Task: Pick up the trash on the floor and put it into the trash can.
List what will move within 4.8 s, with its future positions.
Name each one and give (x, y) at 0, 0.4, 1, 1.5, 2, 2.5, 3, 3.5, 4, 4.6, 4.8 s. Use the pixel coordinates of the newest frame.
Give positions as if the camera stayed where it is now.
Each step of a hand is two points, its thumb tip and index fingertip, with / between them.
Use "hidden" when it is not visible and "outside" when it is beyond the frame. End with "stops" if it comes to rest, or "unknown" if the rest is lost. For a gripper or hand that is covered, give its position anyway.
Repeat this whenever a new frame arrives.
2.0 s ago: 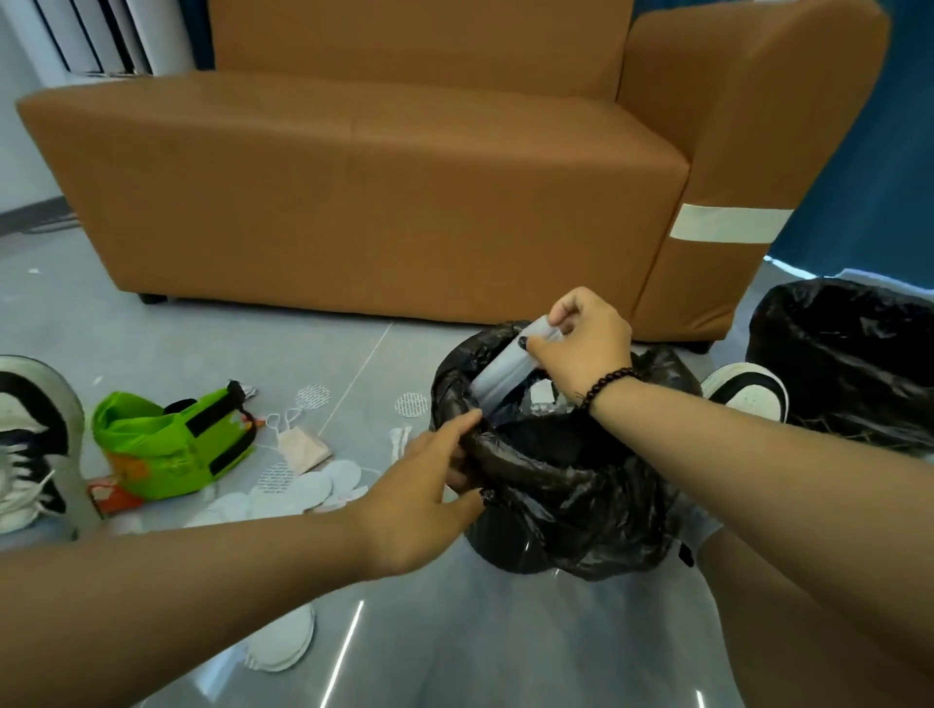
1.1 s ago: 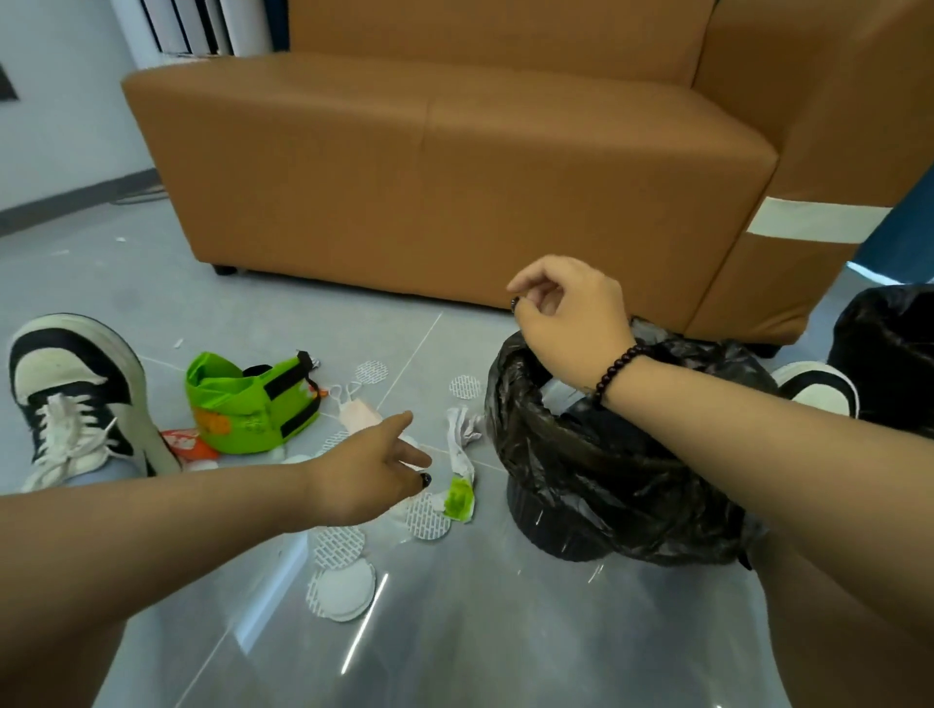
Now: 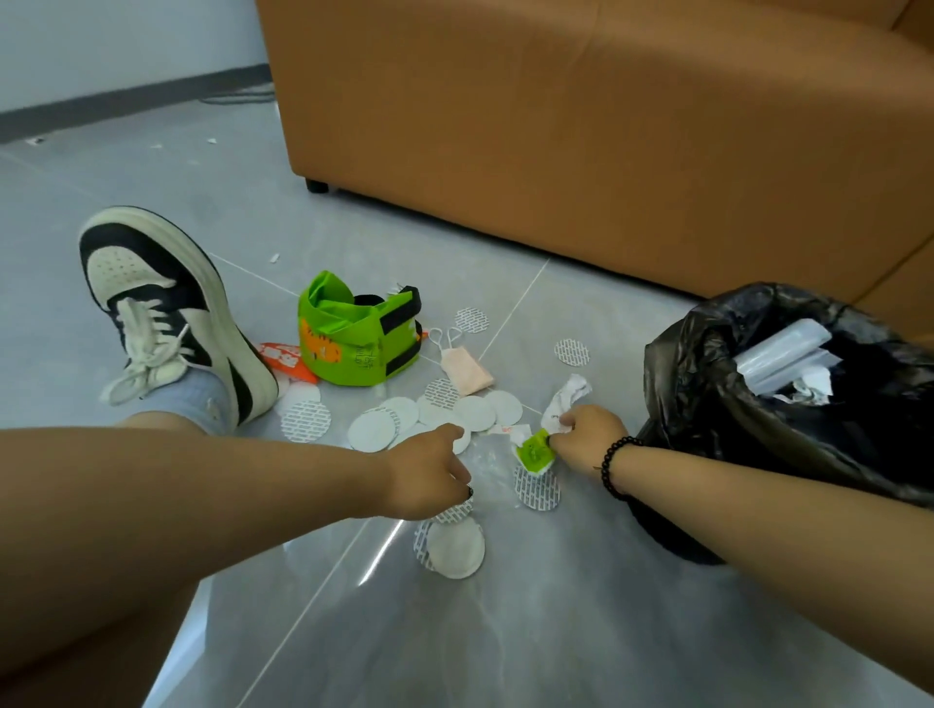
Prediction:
crumpled receipt with green sticker: (550, 422) (609, 428) outside outside outside (868, 403) outside outside outside outside outside
left hand: (467, 489)/(458, 426) (548, 436)/(548, 427) outside (886, 645)/outside (836, 511)/(871, 510) (703, 354)/(728, 359) outside unknown
right hand: (556, 435)/(564, 428) (644, 445)/(613, 429) outside outside outside outside (868, 522)/(838, 434) outside outside outside outside

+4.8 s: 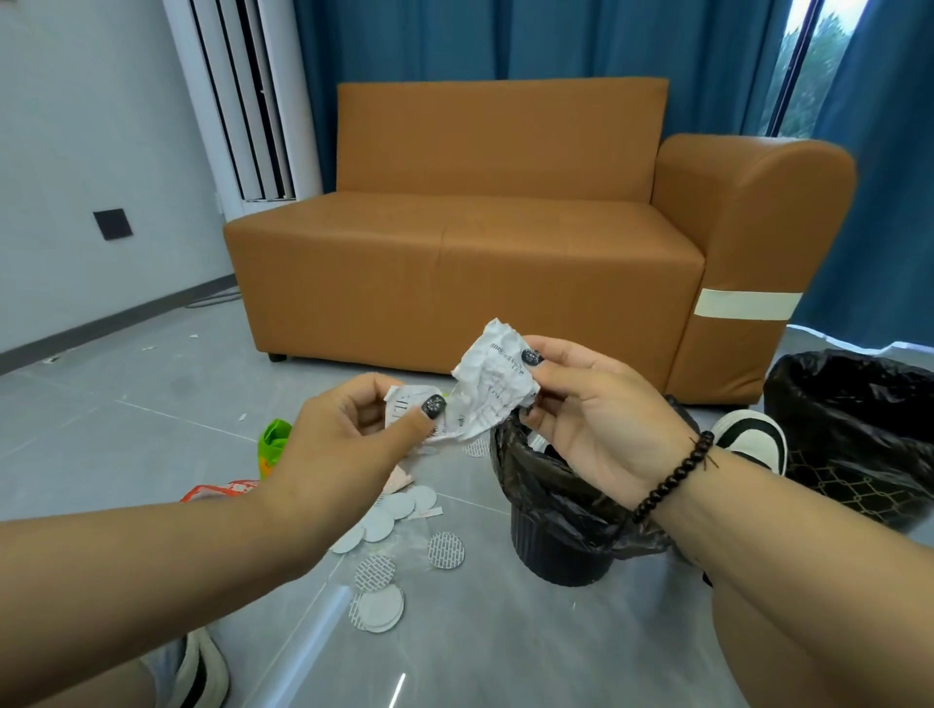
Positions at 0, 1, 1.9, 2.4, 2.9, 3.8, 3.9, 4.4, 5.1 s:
crumpled receipt with green sticker: (474, 393) (531, 399) (544, 427) hidden hidden hidden hidden hidden hidden
plain white round seal: (379, 607) (379, 607) (379, 607) (379, 607) (379, 607) (397, 600) (408, 600) (486, 498) (559, 424)
printed round seal: hidden hidden (358, 598) (358, 598) (358, 598) (358, 598) (386, 611) (429, 515) (476, 490)
left hand: (433, 412)/(431, 416) (525, 386)/(519, 374) (444, 411)/(443, 385) (405, 454)/(406, 432) (348, 521)/(352, 499) (333, 605)/(340, 580) (331, 608)/(337, 584) (423, 513)/(429, 516) (452, 491)/(456, 493)
right hand: (518, 376)/(502, 353) (547, 394)/(554, 385) (548, 427)/(557, 419) (527, 401)/(520, 411) (413, 514)/(412, 520) (386, 616)/(398, 585) (394, 615)/(404, 593) (475, 496)/(473, 490) (570, 406)/(585, 422)

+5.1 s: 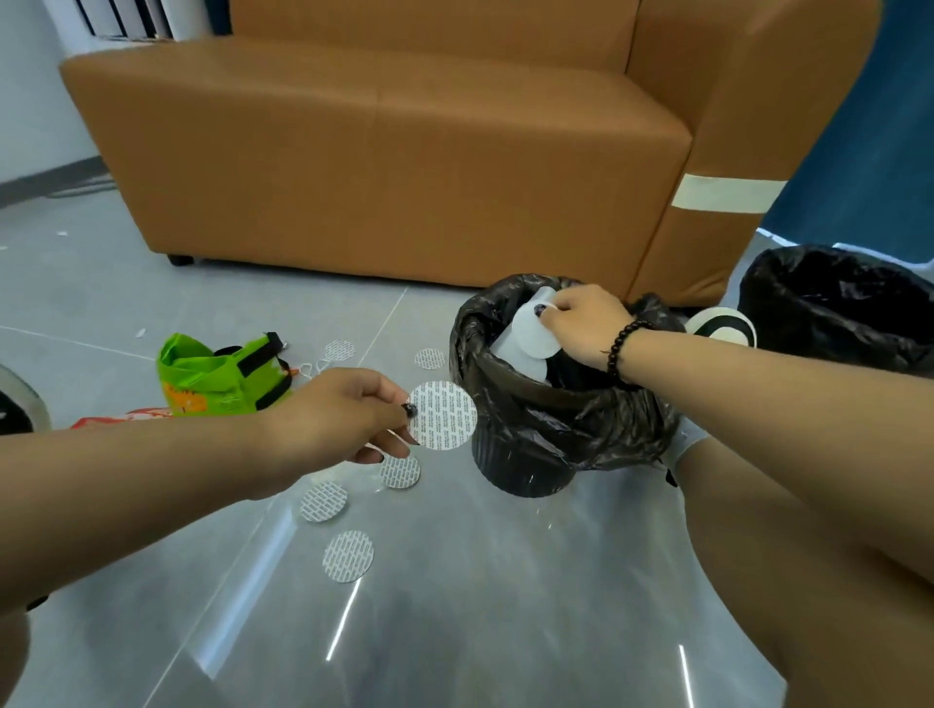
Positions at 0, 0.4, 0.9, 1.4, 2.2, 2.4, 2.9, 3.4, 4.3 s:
plain white round seal: (536, 328) (522, 354) stops
printed round seal: (441, 415) (441, 404) (366, 440) (392, 483) (351, 537) (347, 544) (351, 550) (338, 594) (659, 318)
printed round seal: (398, 470) (398, 470) (398, 470) (397, 462) (360, 543) (354, 551) (359, 559) (349, 597) (637, 323)
printed round seal: (347, 556) (347, 556) (347, 556) (347, 556) (347, 556) (346, 563) (346, 568) (349, 599) (612, 343)
printed round seal: (321, 499) (321, 499) (321, 499) (321, 499) (316, 514) (279, 468) (272, 466) (277, 512) (475, 338)
plain white round seal: (244, 463) (244, 463) (244, 463) (244, 463) (244, 463) (247, 476) (254, 507) (262, 537) (468, 369)
left hand: (407, 414)/(413, 416) (407, 406)/(416, 406) (333, 439)/(336, 435) (298, 498)/(289, 469) (324, 506)/(310, 511) (293, 453)/(279, 464) (260, 470)/(254, 451) (290, 491)/(251, 513) (474, 326)/(454, 343)
right hand: (550, 305)/(571, 324) (551, 302)/(554, 320) (388, 433)/(377, 418) (391, 482)/(412, 452) (355, 551)/(352, 517) (350, 562)/(354, 532) (358, 566)/(360, 545) (353, 607)/(361, 600) (634, 321)/(643, 327)

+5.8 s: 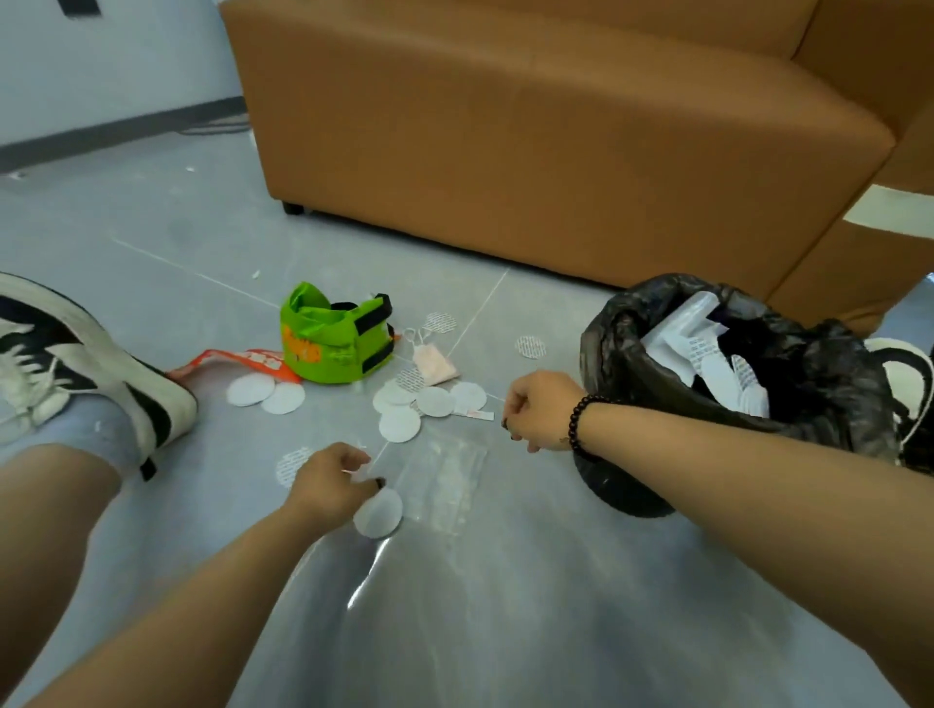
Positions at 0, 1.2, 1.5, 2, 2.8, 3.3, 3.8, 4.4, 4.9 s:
bunch of white round seals: (397, 415) (404, 414) (413, 414) (436, 387) (612, 337) (631, 339) (651, 311) (667, 304) (661, 321)
bunch of white and printed round seals: (450, 399) (438, 403) (449, 416) (493, 414) (760, 322) (717, 370) stops
left hand: (384, 483)/(367, 467) (414, 417)/(397, 395) (416, 420)/(396, 404) (439, 376)/(425, 363) (632, 322)/(614, 313) (645, 320)/(623, 312) (650, 301)/(640, 297) (685, 312)/(671, 321) (634, 294)/(638, 307)
right hand: (512, 416)/(505, 427) (425, 410)/(451, 382) (445, 419)/(459, 412) (511, 413)/(514, 412) (811, 321)/(797, 324) (798, 317)/(774, 331) (732, 343)/(720, 329) (832, 336)/(818, 343) (786, 295)/(766, 315)

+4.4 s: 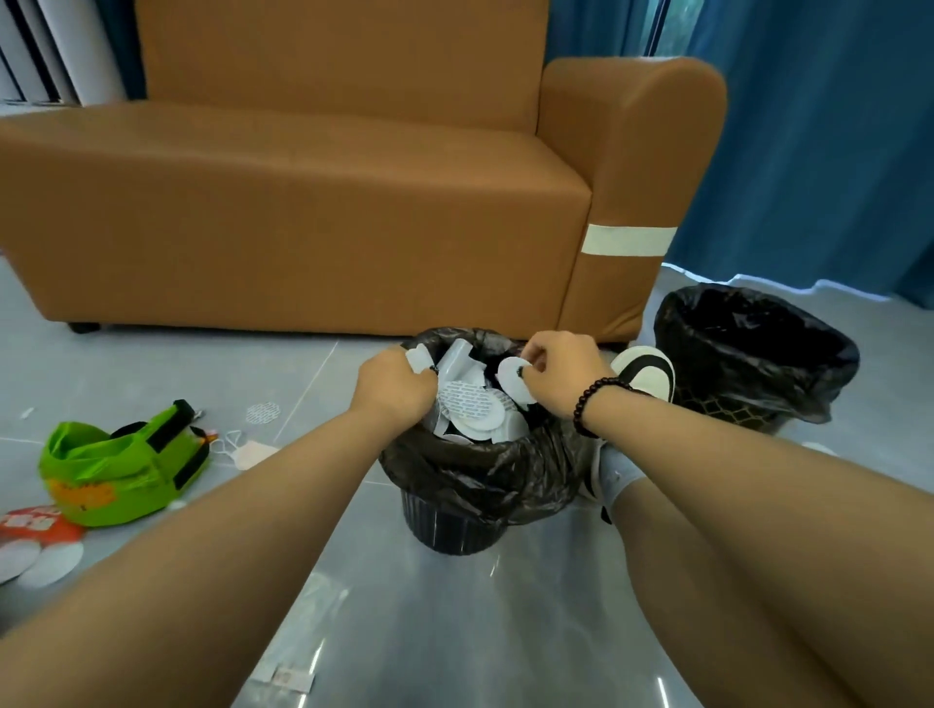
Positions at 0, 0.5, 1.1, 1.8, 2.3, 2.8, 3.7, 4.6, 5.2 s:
orange snack wrapper: (35, 524) (35, 524) (35, 524) (11, 478) outside (228, 372) (310, 434) (264, 437) (294, 405)
left hand: (420, 366)/(415, 376) (366, 363)/(373, 373) (199, 471)/(192, 481) unknown
right hand: (527, 361)/(521, 369) (477, 339)/(469, 358) (281, 425)/(274, 439) (181, 523)/(174, 534) (193, 501)/(196, 511) (238, 396)/(250, 372) (312, 411)/(299, 405) (266, 411)/(235, 401) (314, 375)/(255, 368)

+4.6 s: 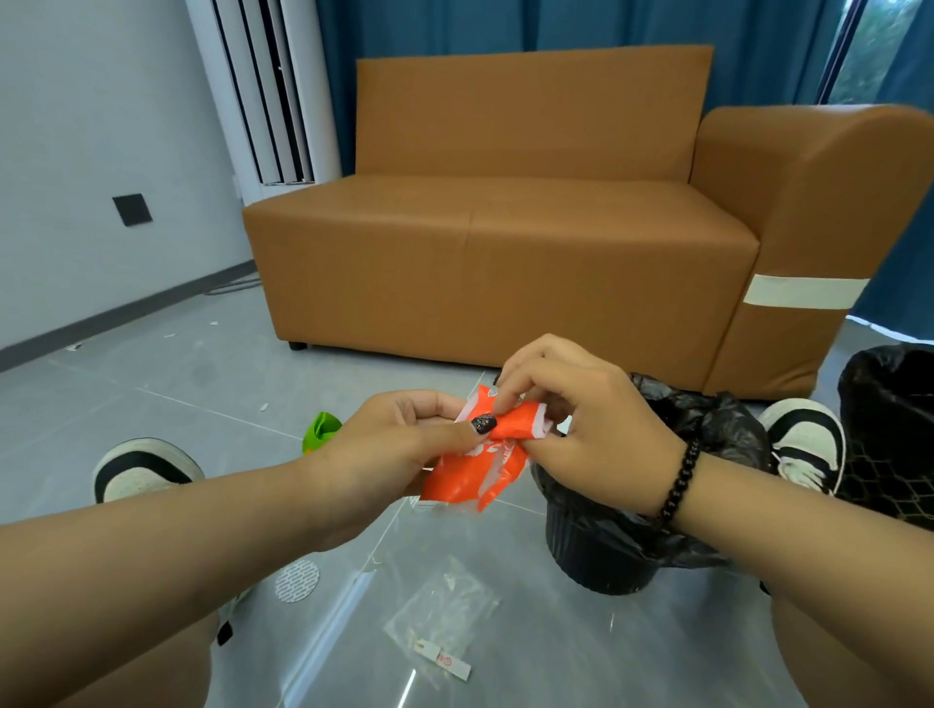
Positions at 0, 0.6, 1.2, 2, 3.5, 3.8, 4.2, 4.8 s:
orange snack wrapper: (486, 445) (520, 427) (535, 399) (634, 474) hidden hidden hidden hidden
small white paper tag: (442, 660) (442, 660) (442, 660) (442, 660) (441, 656) (443, 652) (472, 657) (592, 422)
clear plastic zip bag: (442, 616) (442, 616) (442, 616) (442, 616) (442, 616) (442, 616) (456, 628) (479, 529)
left hand: (487, 432)/(494, 432) (482, 356)/(520, 391) (517, 385)/(501, 377) (538, 479)/(543, 467) (400, 593)/(414, 587) (408, 595)/(419, 591) (451, 599)/(431, 572) (483, 498)/(478, 505)
right hand: (512, 424)/(497, 414) (546, 402)/(513, 392) (552, 401)/(543, 375) (642, 472)/(630, 478) (446, 635)/(455, 617) (440, 643)/(444, 634) (462, 648)/(463, 651) (579, 420)/(583, 424)

